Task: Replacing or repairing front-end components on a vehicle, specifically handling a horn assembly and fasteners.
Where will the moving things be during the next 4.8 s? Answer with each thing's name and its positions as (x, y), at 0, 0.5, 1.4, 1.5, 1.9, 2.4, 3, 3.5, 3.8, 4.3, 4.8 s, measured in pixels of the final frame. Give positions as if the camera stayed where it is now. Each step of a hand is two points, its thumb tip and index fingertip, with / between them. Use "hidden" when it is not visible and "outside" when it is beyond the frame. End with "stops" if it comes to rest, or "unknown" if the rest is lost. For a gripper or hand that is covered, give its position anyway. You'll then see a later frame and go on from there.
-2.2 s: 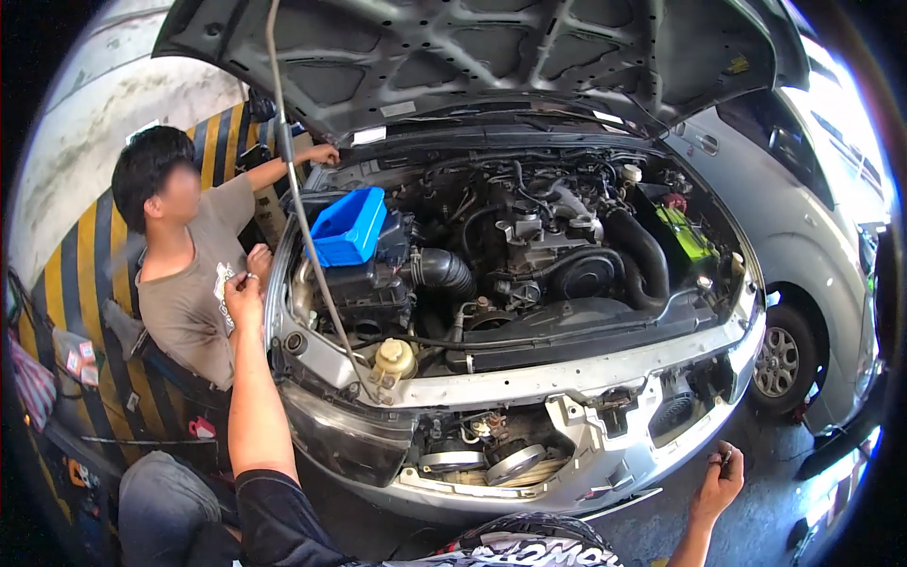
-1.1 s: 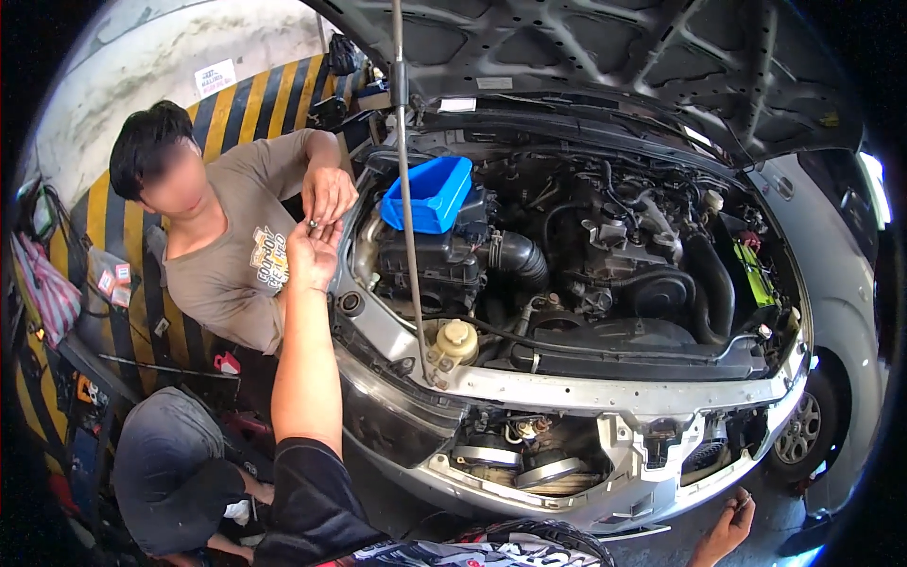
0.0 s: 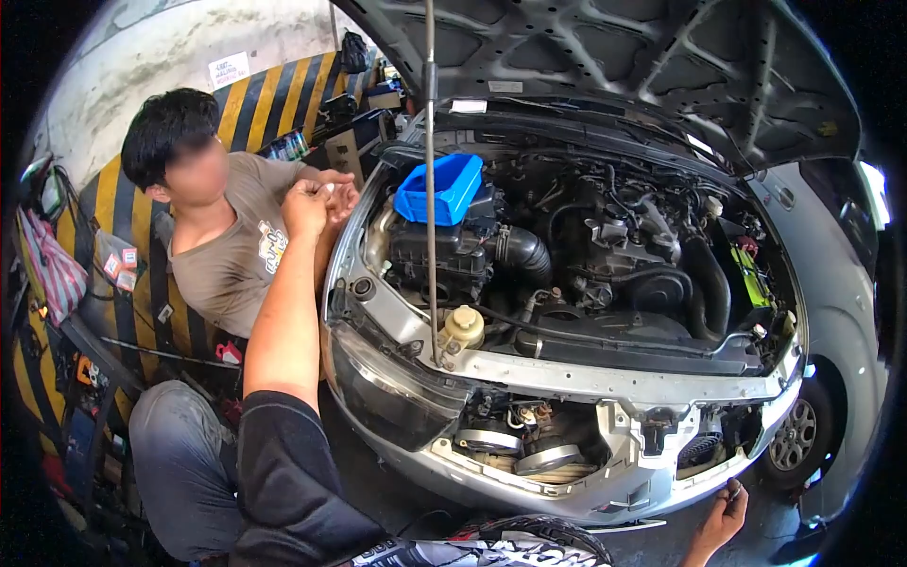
small open-end wrench: (731, 495) (700, 496) (551, 477) (567, 472) (591, 484) (584, 492) (583, 483) (533, 456) (522, 426) (481, 417) (461, 437)
small metal bolt: hidden (323, 289) (531, 484) (540, 487) (555, 495) (556, 497) (568, 488) (501, 466) (461, 449) (400, 420) (442, 442)
left hand: (331, 185)/(322, 194) (319, 283)/(316, 258) (527, 491)/(534, 456) (537, 494)/(544, 461) (551, 500)/(549, 488) (552, 503)/(552, 488) (560, 487)/(563, 485) (524, 436)/(534, 437) (496, 426)/(503, 436) (380, 390)/(420, 389) (437, 449)/(444, 452)
right hand: (727, 495)/(731, 484) (694, 496)/(696, 484) (543, 478)/(530, 492) (553, 483)/(541, 495) (560, 501)/(563, 498) (561, 507)/(570, 492) (581, 492)/(583, 481) (532, 467)/(534, 450) (502, 440)/(516, 432) (466, 434)/(474, 423) (447, 450)/(453, 436)

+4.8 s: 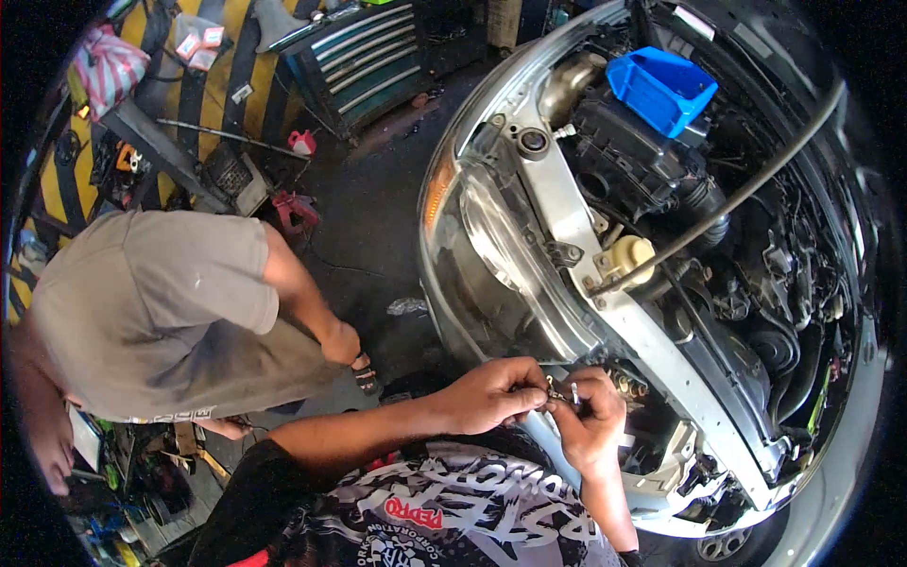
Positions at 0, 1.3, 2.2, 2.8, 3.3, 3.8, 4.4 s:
small open-end wrench: (575, 395) (322, 135) (361, 64) (310, 71) (220, 258) (195, 376) (361, 538)
small metal bolt: (550, 388) (296, 151) hidden hidden hidden hidden hidden
left hand: (541, 395)/(545, 398) (297, 149)/(302, 146) (278, 46)/(278, 43) (294, 70)/(299, 60) (218, 231)/(219, 229) (214, 368)/(225, 369) (376, 518)/(379, 511)
right hand: (549, 400)/(568, 391) (313, 145)/(320, 137) (348, 74)/(352, 71) (298, 70)/(304, 78) (218, 238)/(224, 242) (207, 363)/(203, 369) (364, 514)/(363, 526)

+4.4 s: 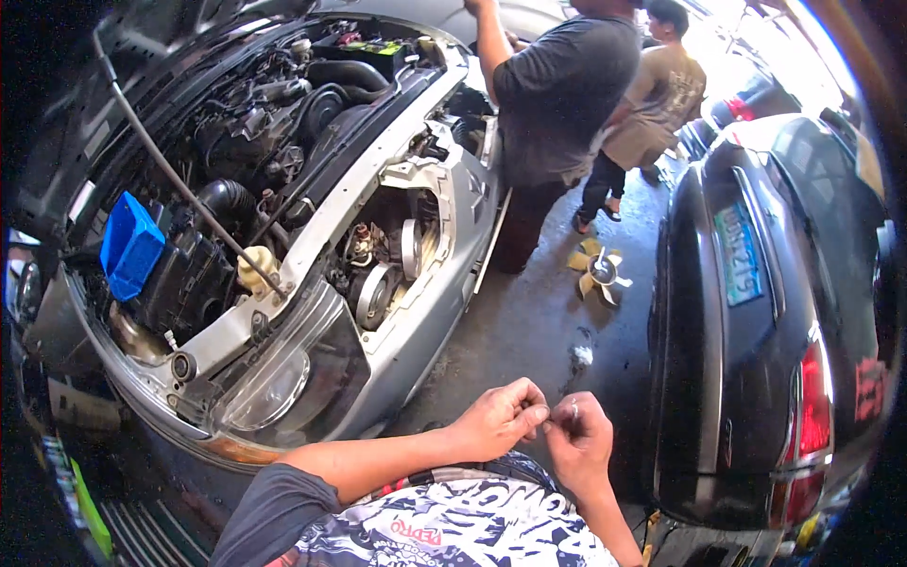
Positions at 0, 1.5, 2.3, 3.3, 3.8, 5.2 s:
small open-end wrench: (574, 412) (453, 230) (434, 246) (250, 561) outside hidden
left hand: (545, 410)/(540, 412) (447, 259)/(441, 248) (422, 272)/(440, 286) outside outside unknown
right hand: (548, 422)/(560, 418) (455, 252)/(452, 241) (441, 270)/(437, 261) (268, 565)/outside outside outside

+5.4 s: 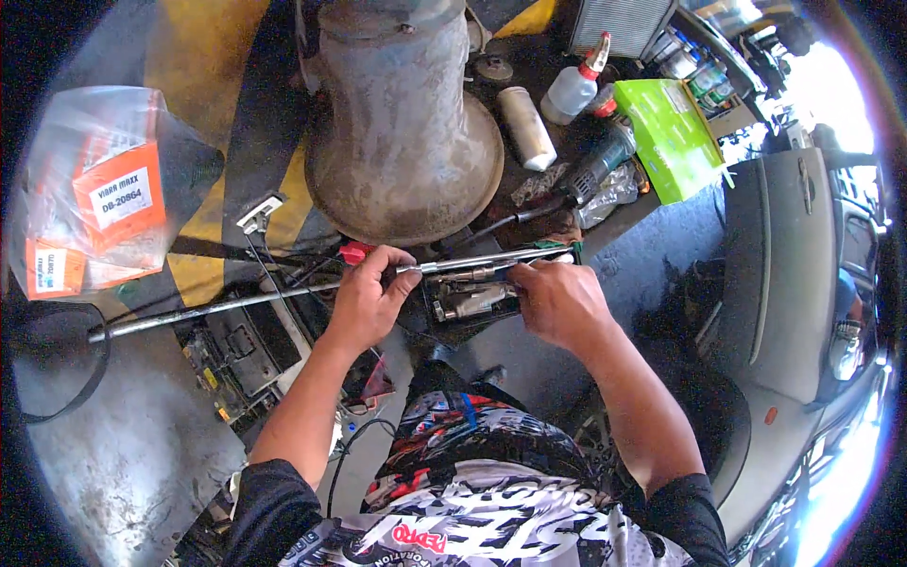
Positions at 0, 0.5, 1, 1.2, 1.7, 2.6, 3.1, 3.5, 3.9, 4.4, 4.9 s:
long chrome socket bar: (482, 259) (484, 261) (479, 266) (478, 265) (491, 257) (480, 250) (483, 251) (487, 240) (489, 230) (488, 232) (514, 249)
chrome ratchet wrench: (482, 274) (482, 274) (482, 274) (485, 277) (504, 279) (504, 279) (504, 279) (504, 279) (530, 270) (607, 263) (600, 272)
left hand: (419, 272)/(406, 263) (419, 270)/(416, 263) (457, 304)/(427, 255) (459, 291)/(431, 254) (457, 281)/(428, 263) (439, 279)/(421, 264) (439, 279)/(422, 266) (437, 276)/(423, 266) (436, 271)/(421, 264) (437, 273)/(423, 265) (445, 278)/(435, 265)
right hand: (529, 298)/(521, 282) (493, 312)/(494, 295) (526, 282)/(539, 272) (538, 275)/(551, 267) (556, 305)/(550, 282) (490, 331)/(473, 318) (517, 321)/(503, 303) (521, 319)/(513, 291) (465, 299)/(475, 295) (622, 255)/(628, 254) (631, 250)/(619, 269)

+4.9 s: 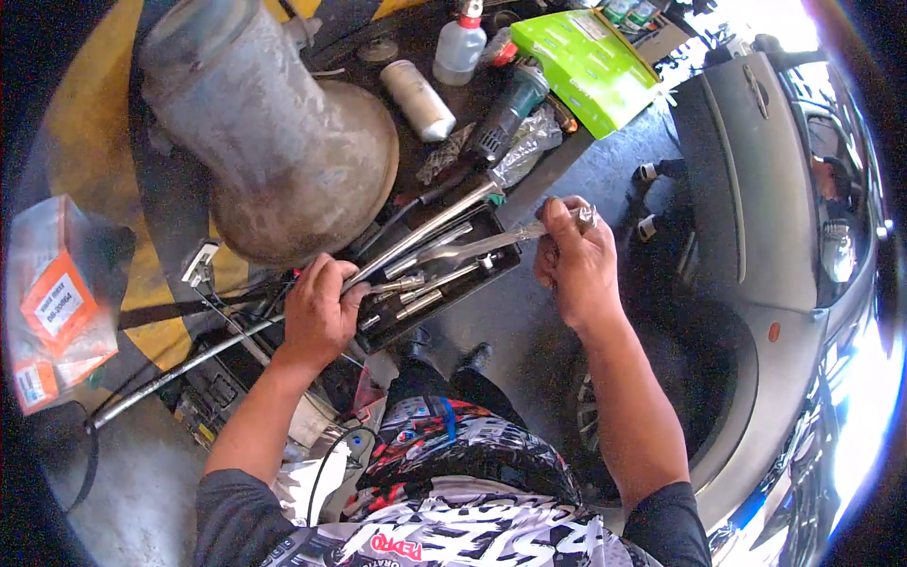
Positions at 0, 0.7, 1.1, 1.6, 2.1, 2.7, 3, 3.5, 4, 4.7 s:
small open-end wrench: hidden hidden hidden hidden hidden hidden hidden (608, 511) outside outside
long chrome socket bar: (419, 235) (613, 373) (618, 382) (619, 390) (654, 359) (451, 245) (438, 257) hidden hidden hidden
chrome ratchet wrench: (499, 241) (573, 355) (594, 361) (599, 373) (751, 407) hidden hidden hidden hidden hidden
socket with short extension: (397, 286) (409, 282) (383, 255) (426, 293) (426, 293) hidden hidden hidden hidden hidden
left hand: (362, 285)/(349, 274) (402, 318)/(396, 295) (371, 276)/(353, 272) (400, 283)/(388, 276) (328, 317)/(339, 302) (282, 266)/(282, 260) (249, 288)/(248, 298) (585, 495)/(576, 493) outside outside
right hand: (552, 200)/(547, 225) (638, 370)/(619, 348) (641, 378)/(634, 365) (637, 388)/(632, 375) (585, 388)/(610, 349) (363, 311)/(376, 302) (385, 332)/(394, 322) (587, 527)/(596, 517) outside outside

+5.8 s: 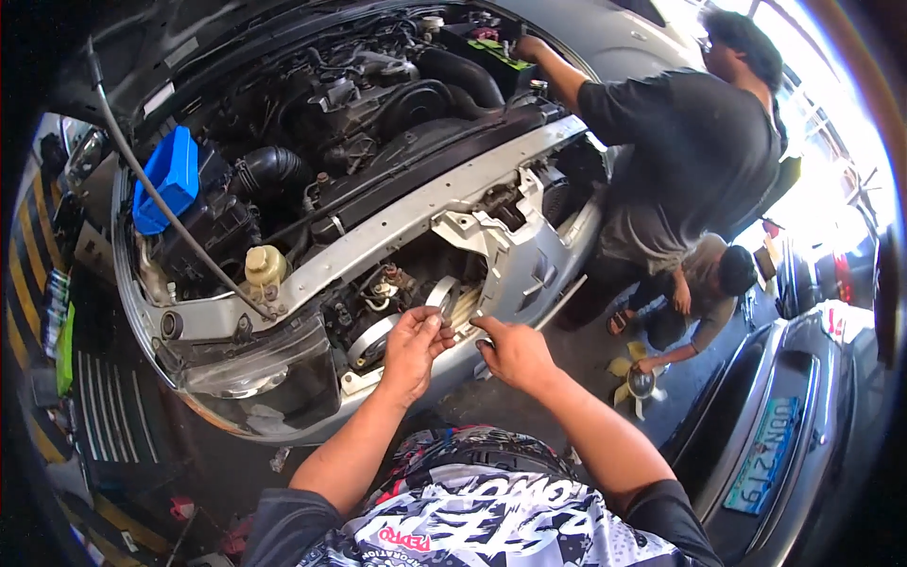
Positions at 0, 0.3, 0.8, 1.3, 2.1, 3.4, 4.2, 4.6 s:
left hand: (434, 318)/(436, 313) (390, 320)/(391, 313) (404, 276)/(402, 271) (418, 247)/(423, 247) (414, 248)/(421, 241) (406, 248)/(412, 241) (438, 273)/(427, 237) (447, 286)/(425, 242)
right hand: (485, 345)/(481, 325) (447, 298)/(432, 290) (472, 304)/(470, 294) (468, 301)/(465, 296) (471, 294)/(469, 289) (466, 291)/(461, 285) (456, 276)/(455, 267) (460, 278)/(457, 269)

